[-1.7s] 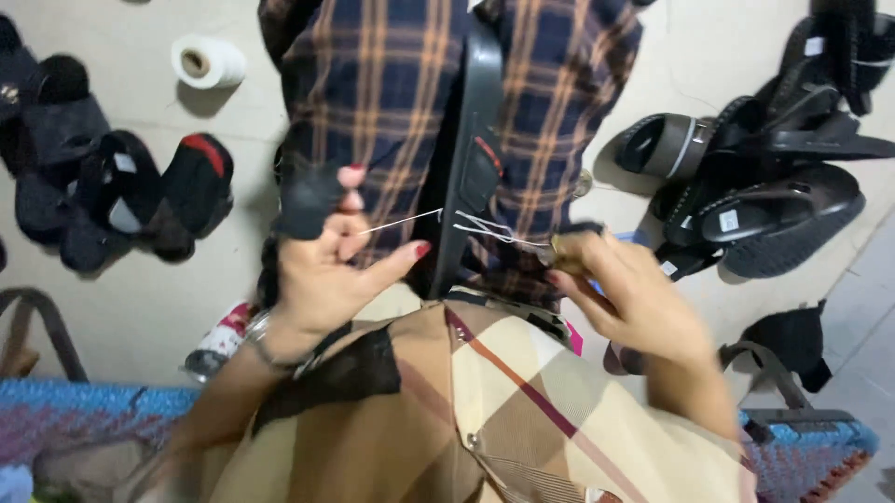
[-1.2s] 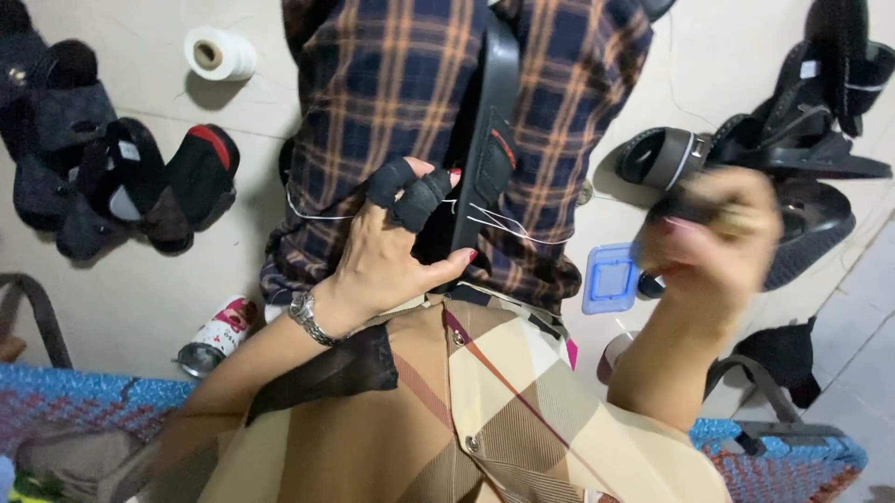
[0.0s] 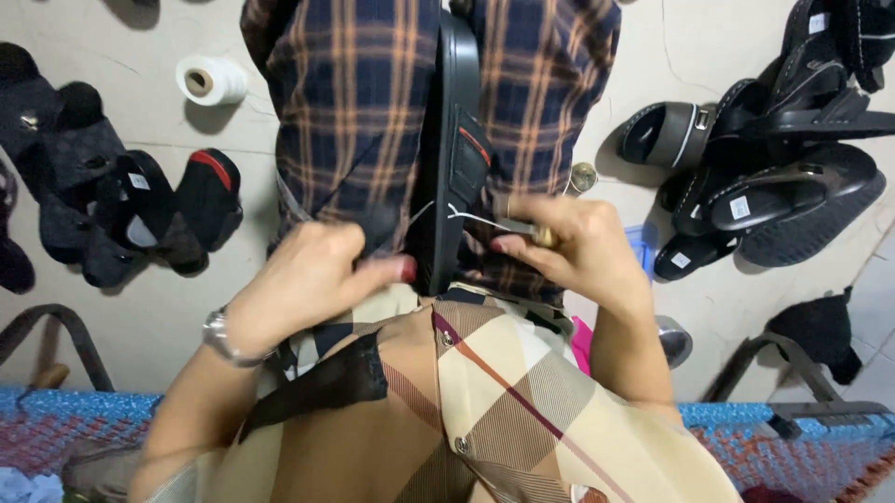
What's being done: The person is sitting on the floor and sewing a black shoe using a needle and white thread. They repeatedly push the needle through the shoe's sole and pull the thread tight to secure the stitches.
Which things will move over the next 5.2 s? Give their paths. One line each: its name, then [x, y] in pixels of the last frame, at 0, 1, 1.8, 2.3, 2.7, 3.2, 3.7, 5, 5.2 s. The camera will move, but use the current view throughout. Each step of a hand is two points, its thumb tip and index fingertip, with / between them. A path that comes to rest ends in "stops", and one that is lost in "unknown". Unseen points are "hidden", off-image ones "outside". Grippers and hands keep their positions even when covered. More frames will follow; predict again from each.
wooden-handled stitching awl: [536, 235] [515, 208] [491, 210] [483, 209] [585, 197] [548, 202] [508, 212] [547, 167] [537, 155]
length of white thread: [457, 212] [465, 203] [462, 199] [455, 194] [468, 193] [466, 195] [466, 192] [455, 176] [451, 175]
left hand: [410, 267]/[375, 269] [392, 223]/[328, 84] [390, 215]/[364, 176] [439, 245]/[415, 217] [409, 231]/[353, 200] [470, 255]/[421, 176] [428, 245]/[407, 184] [426, 198]/[374, 213] [418, 239]/[379, 260]
right hand: [503, 240]/[503, 200] [517, 222]/[482, 196] [486, 229]/[490, 187] [506, 229]/[477, 200] [558, 217]/[567, 178] [496, 225]/[520, 196] [519, 184]/[513, 178] [513, 169]/[506, 172] [492, 137]/[496, 150]

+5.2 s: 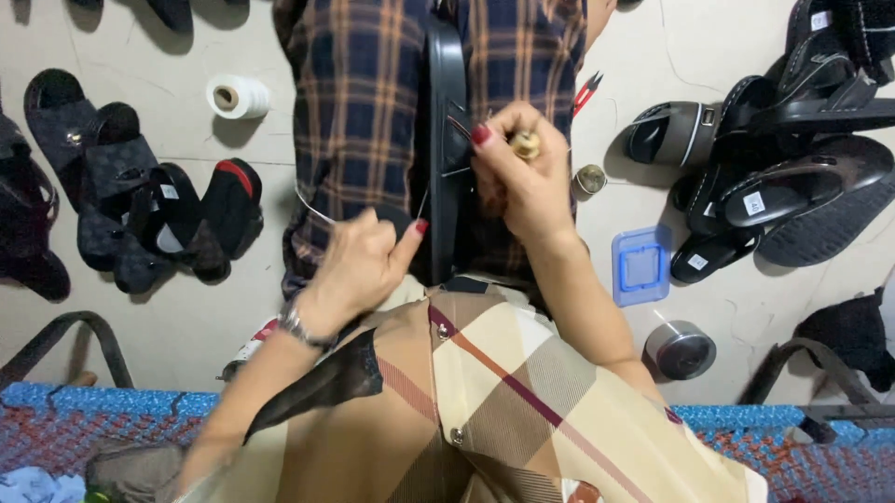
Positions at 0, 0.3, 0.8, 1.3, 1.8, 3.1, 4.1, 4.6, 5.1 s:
black sandal with red-striped strap: [447, 147] [438, 150] [453, 173] [460, 168] stops
wooden-handled stitching awl: [524, 144] [491, 137] [588, 178] [513, 196] [494, 194] [553, 218] [642, 224] [544, 212] [542, 160]
length of white thread: [450, 173] [446, 162] [446, 205] [459, 209] [459, 209] [467, 203] [481, 199] [470, 203] [467, 194]
left hand: [421, 234]/[385, 257] [456, 267]/[405, 255] [176, 187]/[150, 215] [435, 264]/[437, 108] [451, 264]/[449, 125] [443, 246]/[405, 168] [364, 198]/[336, 176] [408, 255]/[394, 246] [430, 256]/[391, 280]
right hand: [481, 128]/[487, 142] [444, 125]/[458, 142] [575, 183]/[556, 133] [518, 209]/[480, 185] [486, 211]/[471, 182] [508, 230]/[526, 210] [654, 178]/[663, 172] [512, 217]/[518, 191] [499, 152]/[503, 164]

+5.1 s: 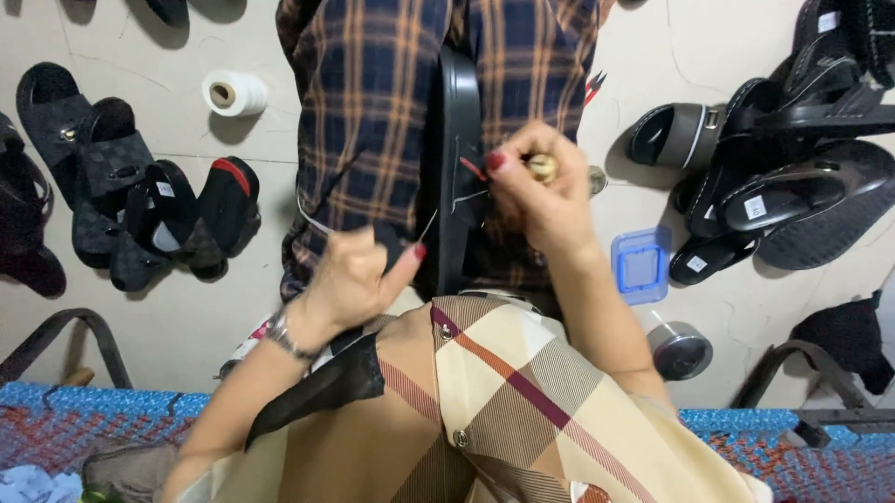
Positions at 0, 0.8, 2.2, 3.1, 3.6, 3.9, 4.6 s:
wooden-handled stitching awl: [540, 166] [521, 195] [498, 196] [527, 193] [514, 227] [497, 207] [580, 191]
length of white thread: [461, 198] [472, 198] [481, 179] [487, 186] [479, 187] [471, 190] [470, 180]
left hand: [423, 262]/[384, 285] [445, 261]/[443, 114] [469, 232]/[440, 210] [467, 242]/[428, 169] [423, 222]/[408, 178] [410, 218]/[398, 184] [311, 156]/[286, 127]
right hand: [494, 158]/[499, 170] [523, 217]/[480, 177] [515, 215]/[490, 189] [542, 190]/[528, 177] [536, 212]/[517, 188] [515, 189]/[510, 165] [513, 186]/[525, 133]

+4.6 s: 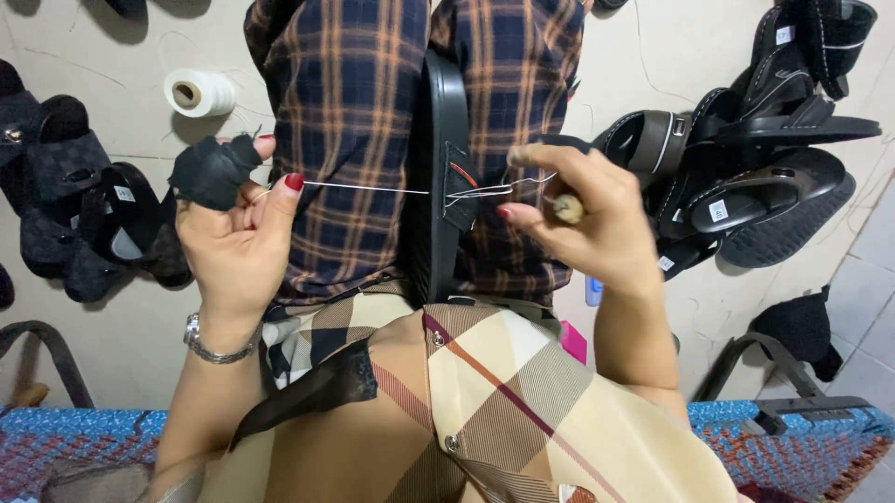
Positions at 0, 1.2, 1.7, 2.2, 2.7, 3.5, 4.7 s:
black sandal with red-striped strap: [445, 177] [445, 177] [445, 177] [445, 177] [427, 158] [438, 166] [447, 160]
wooden-handled stitching awl: [564, 208] [871, 212] [549, 240] [547, 136] [436, 139] [525, 193] [501, 181]
length of white thread: [454, 194] [445, 187] [451, 198] [456, 190] [403, 197] [446, 194] [454, 185]
left hand: [289, 169]/[263, 140] [34, 119]/[24, 126] [390, 283]/[381, 279] [404, 262]/[372, 290] [434, 261]/[393, 253] [303, 176]/[252, 132] [433, 256]/[433, 104]
right hand: [497, 201]/[510, 151] [814, 176]/[845, 147] [502, 235]/[501, 232] [494, 122]/[500, 129] [418, 133]/[467, 64] [519, 207]/[492, 167] [504, 209]/[468, 171]

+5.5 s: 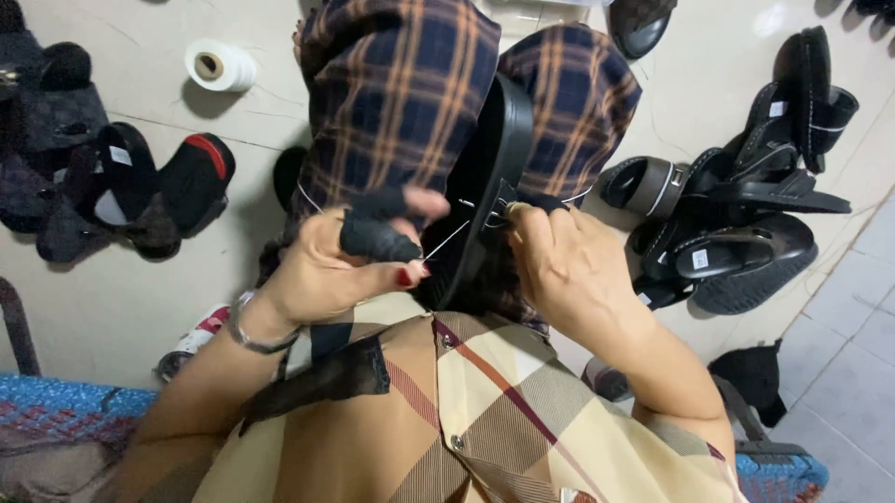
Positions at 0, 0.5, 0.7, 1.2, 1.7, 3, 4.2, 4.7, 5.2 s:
wooden-handled stitching awl: [512, 218] [521, 236] [584, 288] [604, 261] [790, 302] [647, 206] [535, 221] [534, 222] [517, 212]
length of white thread: [468, 224] [471, 226] [477, 229] [499, 226] [500, 227] [491, 226] [495, 214] stops
left hand: [416, 273]/[425, 263] [475, 260]/[450, 228] [454, 248]/[420, 233] [482, 270]/[438, 203] [273, 176]/[283, 173] [321, 254]/[331, 245] [464, 270]/[487, 134] [462, 273]/[492, 137] [462, 254]/[450, 153]
right hand: [518, 231]/[520, 219] [537, 261]/[506, 235] [566, 294]/[563, 259] [575, 280]/[565, 254] [796, 253]/[796, 239] [608, 191]/[630, 148] [534, 238]/[505, 201] [534, 237]/[521, 197] [517, 226]/[516, 203]

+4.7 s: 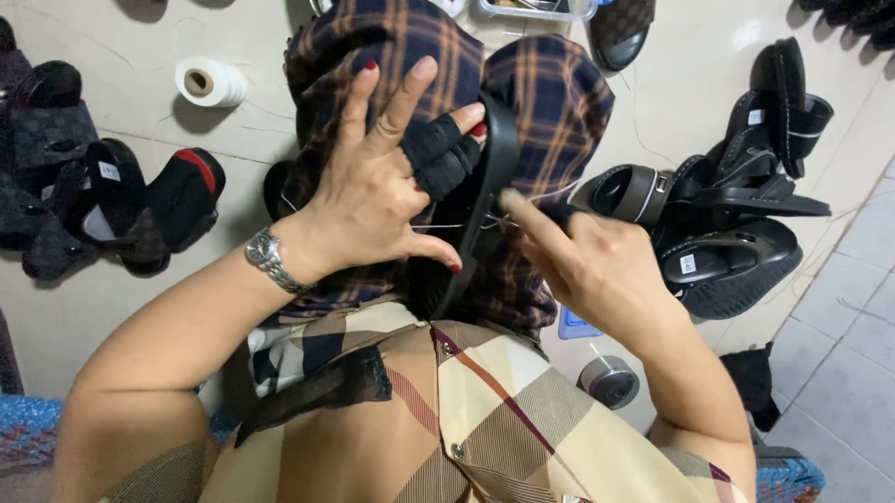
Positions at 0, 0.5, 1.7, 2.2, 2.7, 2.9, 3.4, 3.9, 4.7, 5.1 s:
wooden-handled stitching awl: [520, 228] [503, 218] [578, 228] [503, 240] [603, 244] [562, 252] [596, 183] [541, 226] [513, 215] [509, 211]
length of white thread: [482, 224] [482, 224] [486, 225] [486, 221] [489, 217] [484, 221] [482, 225] [493, 217] [494, 213] [472, 207]
left hand: [450, 279]/[476, 144] [449, 259]/[435, 160] [487, 267]/[470, 180] [440, 235]/[428, 199] [393, 228]/[365, 222] [410, 304]/[434, 276] [402, 302]/[370, 322] [434, 258]/[431, 102] [443, 229]/[420, 152] [456, 236]/[448, 213]
right hand: [521, 243]/[507, 202] [503, 231]/[502, 208] [525, 255]/[559, 234] [544, 229]/[524, 201] [589, 260]/[595, 213] [528, 259]/[529, 250] [564, 161]/[567, 169] [538, 238]/[509, 206] [508, 227]/[522, 205] [519, 234]/[507, 208]

